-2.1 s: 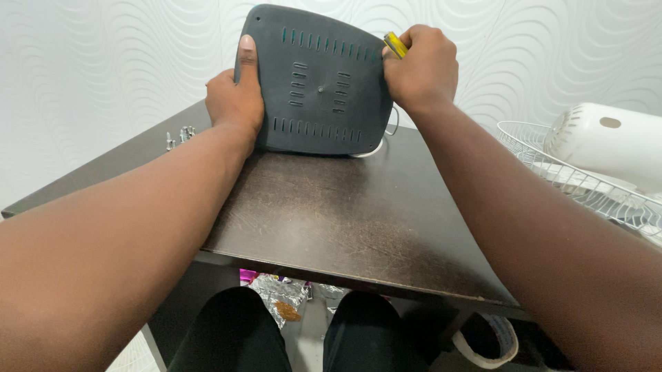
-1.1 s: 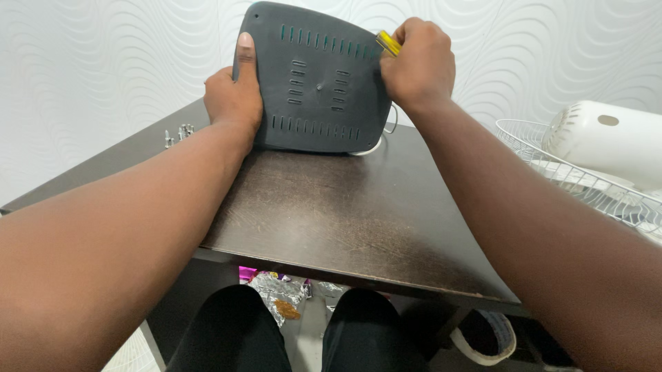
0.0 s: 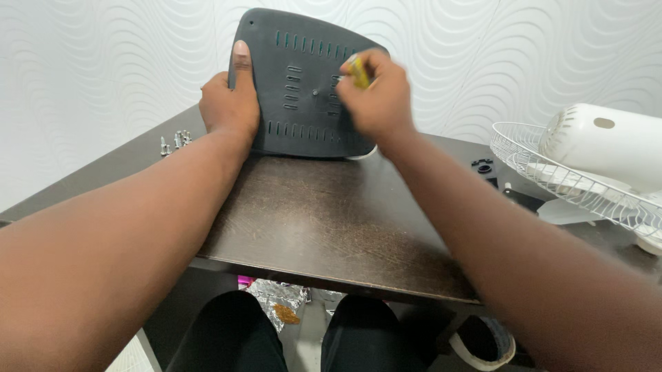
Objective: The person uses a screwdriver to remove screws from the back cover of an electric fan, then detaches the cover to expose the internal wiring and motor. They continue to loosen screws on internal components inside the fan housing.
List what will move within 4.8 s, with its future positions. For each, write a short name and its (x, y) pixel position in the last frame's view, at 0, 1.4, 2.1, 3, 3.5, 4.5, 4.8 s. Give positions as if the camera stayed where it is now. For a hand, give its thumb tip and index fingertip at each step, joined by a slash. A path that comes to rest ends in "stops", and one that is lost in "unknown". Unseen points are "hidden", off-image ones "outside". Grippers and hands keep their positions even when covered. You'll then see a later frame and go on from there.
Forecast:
yellow screwdriver: (359, 72) (330, 114) (315, 122) (317, 119) (377, 92) (397, 92) (398, 93)
small dark screw: hidden (307, 118) (173, 117) (156, 144) hidden hidden hidden
left hand: (243, 46)/(252, 97) (302, 114)/(302, 111) (174, 110)/(168, 110) (156, 140)/(150, 139) (217, 76)/(212, 80) (232, 56)/(230, 75) (242, 52)/(232, 77)
right hand: (344, 80)/(347, 70) (311, 117)/(322, 110) (299, 129)/(309, 120) (301, 128)/(309, 120) (362, 90)/(375, 92) (364, 96)/(396, 91) (361, 95)/(397, 94)

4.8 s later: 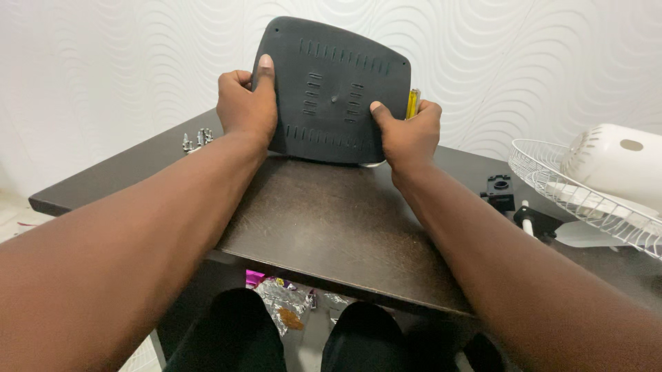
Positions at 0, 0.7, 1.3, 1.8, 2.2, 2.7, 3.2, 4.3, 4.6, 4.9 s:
yellow screwdriver: (413, 103) (411, 104) (419, 104) (421, 108) (443, 105) (536, 68) (657, 64) (653, 178) (648, 166) (636, 161)
black vented cover: (333, 93) (336, 93) (342, 94) (347, 98) (356, 101) (425, 73) (547, 59) (583, 191) (586, 198) (594, 197)
left hand: (266, 59)/(254, 82) (261, 57)/(252, 82) (265, 58)/(255, 76) (272, 61)/(259, 81) (278, 67)/(265, 84) (331, 53)/(319, 59) (422, 52)/(415, 33) (433, 138)/(430, 113) (421, 139)/(419, 115) (467, 150)/(468, 123)
right hand: (376, 104)/(411, 105) (390, 93)/(416, 100) (403, 94)/(423, 102) (408, 102)/(425, 106) (426, 103)/(435, 111) (503, 76)/(508, 72) (615, 72)/(652, 56) (656, 211)/(641, 202) (645, 195)/(652, 182) (612, 176)/(641, 180)

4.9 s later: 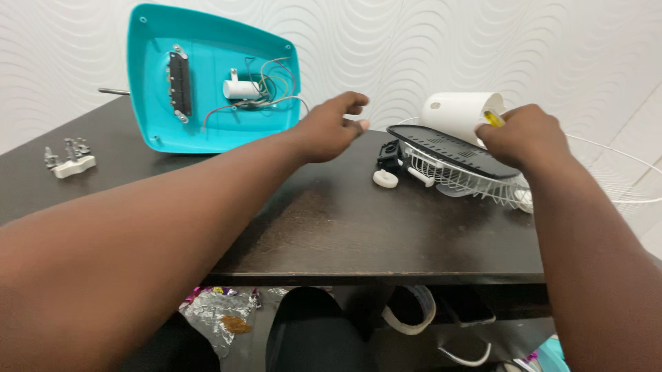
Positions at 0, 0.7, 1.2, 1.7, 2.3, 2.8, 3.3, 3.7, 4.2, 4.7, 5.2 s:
yellow screwdriver: (494, 120) (441, 92) (348, 91) (301, 99) (297, 110) (296, 102) (297, 106) (300, 104) (298, 103) (296, 107) (288, 118)
black vented cover: (453, 151) (435, 168) stops
teal fan housing with motor: (212, 81) (212, 81) (212, 81) (212, 81) (212, 81) (218, 96) (215, 92) (229, 94) (246, 98) (256, 96) (258, 95)
left hand: (365, 125)/(364, 101) (353, 121)/(358, 96) (295, 111)/(299, 94) (275, 115)/(280, 103) (255, 101)/(260, 90) (186, 67)/(189, 56) (148, 62)/(122, 45) (154, 62)/(151, 72) (187, 69)/(198, 90) (211, 81)/(222, 86) (214, 78)/(215, 88)
right hand: (480, 135)/(501, 135) (429, 100)/(445, 118) (339, 95)/(353, 111) (289, 99)/(302, 110) (286, 114)/(294, 120) (283, 104)/(284, 120) (291, 92)/(288, 117) (289, 89)/(289, 116) (281, 92)/(287, 118) (270, 111)/(278, 113) (260, 119)/(274, 119)

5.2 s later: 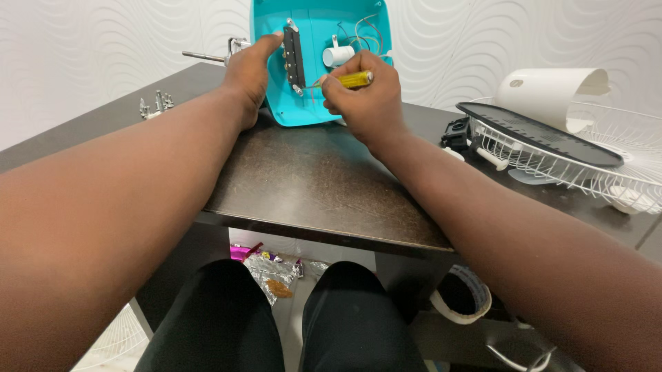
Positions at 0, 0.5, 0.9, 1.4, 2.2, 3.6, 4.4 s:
yellow screwdriver: (352, 80) (347, 87) (342, 88) (342, 85) (332, 110) (332, 94) (332, 94)
left hand: (278, 36)/(276, 50) (273, 33)/(279, 50) (272, 32)/(276, 50) (272, 32)/(282, 52) stops
right hand: (323, 78)/(336, 80) (322, 87)/(329, 85) (319, 90)/(327, 86) (306, 84)/(334, 99) (315, 111)/(305, 106) (314, 104)/(307, 95) (305, 96)/(329, 99)

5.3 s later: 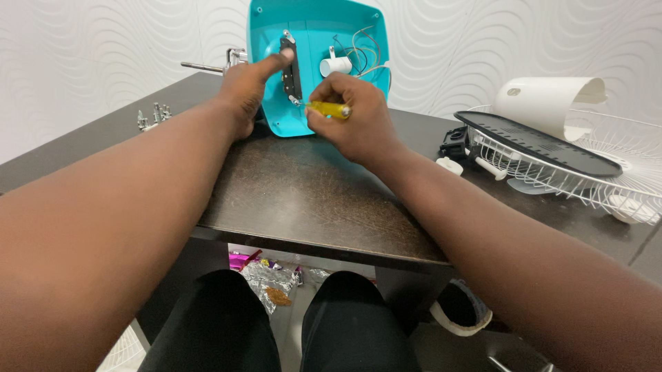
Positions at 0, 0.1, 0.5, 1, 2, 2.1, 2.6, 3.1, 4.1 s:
yellow screwdriver: (329, 110) (327, 112) (330, 112) (336, 107) (338, 100) (339, 101) (338, 101) (329, 107) (321, 100)
left hand: (286, 57)/(281, 73) (293, 69)/(293, 73) (296, 85)/(290, 76) (296, 81)/(292, 74) (297, 84)/(293, 77) (298, 86)/(293, 77) (298, 84)/(292, 76) (297, 84)/(292, 77) (287, 45)/(297, 62)
right hand: (307, 113)/(316, 104) (309, 114)/(312, 106) (305, 118)/(301, 109) (312, 107)/(316, 106) (310, 101)/(330, 104) (310, 101)/(330, 106) (308, 103)/(331, 110) (312, 115)/(307, 104) (302, 102)/(316, 96)

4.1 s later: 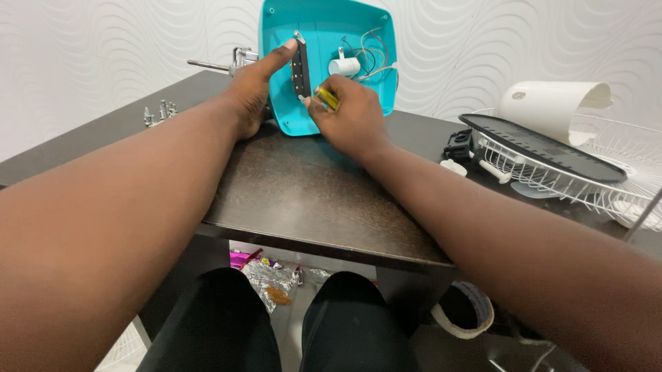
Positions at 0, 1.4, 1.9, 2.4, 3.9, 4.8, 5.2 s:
yellow screwdriver: (327, 98) (311, 103) (312, 105) (314, 105) (329, 128) (309, 102) (305, 108)
small silver screw: (304, 100) hidden hidden hidden (311, 144) (284, 111) (283, 118)
left hand: (294, 43)/(303, 60) (296, 60)/(297, 72) (297, 59)/(298, 72) (296, 60)/(298, 72) (288, 63)/(288, 71) (282, 120)/(278, 115) (277, 119)/(274, 116)
right hand: (308, 100)/(321, 95) (305, 110)/(315, 100) (304, 110)/(310, 96) (303, 109)/(317, 102) (314, 149)/(317, 140) (287, 116)/(292, 113) (286, 123)/(296, 105)

